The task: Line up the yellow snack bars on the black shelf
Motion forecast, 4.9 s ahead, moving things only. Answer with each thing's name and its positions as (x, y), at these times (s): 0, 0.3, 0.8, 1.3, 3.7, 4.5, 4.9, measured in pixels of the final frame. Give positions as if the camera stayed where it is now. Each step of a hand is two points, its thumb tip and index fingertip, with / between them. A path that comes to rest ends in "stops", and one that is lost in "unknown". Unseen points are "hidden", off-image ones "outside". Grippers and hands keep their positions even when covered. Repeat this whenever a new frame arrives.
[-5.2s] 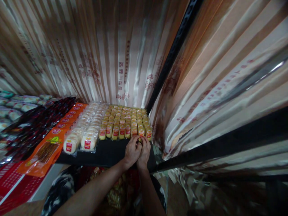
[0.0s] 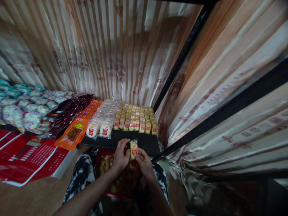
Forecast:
yellow snack bar with red label: (134, 149) (139, 137) (137, 131) stops
yellow snack bar with red label: hidden hidden hidden hidden hidden (121, 164) (129, 156)
left hand: (127, 151)/(130, 141) (133, 150)/(138, 141) (133, 143)/(137, 134) (134, 140)/(138, 133) (115, 179)/(118, 180) (120, 162)/(120, 154) (126, 155)/(126, 146)
right hand: (135, 154)/(135, 149) (139, 140)/(140, 138) (139, 134)/(141, 133) (139, 134)/(138, 133) (120, 177)/(118, 177) (124, 167)/(122, 163) (130, 162)/(131, 155)

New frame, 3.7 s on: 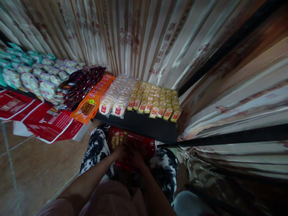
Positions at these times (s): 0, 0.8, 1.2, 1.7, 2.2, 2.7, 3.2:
yellow snack bar with red label: hidden (134, 145) (142, 140) (161, 131) (176, 120) (180, 118) (181, 117)
left hand: (125, 153)/(127, 154) (133, 143)/(133, 135) (140, 138)/(140, 129) (160, 130)/(161, 125) (175, 121)/(177, 116) (177, 120)/(181, 114) (181, 119)/(182, 112)
right hand: (130, 154)/(128, 152) (136, 149)/(135, 144) (144, 145)/(146, 139) (159, 137)/(163, 131) (170, 130)/(178, 124) (171, 130)/(180, 122) (168, 128)/(178, 121)

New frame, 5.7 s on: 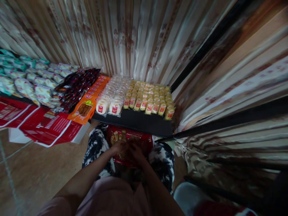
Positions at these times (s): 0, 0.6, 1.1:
yellow snack bar with red label: hidden (126, 147) (134, 144)
right hand: (129, 148)/(127, 144) (131, 143)/(132, 142) (138, 139)/(139, 140)

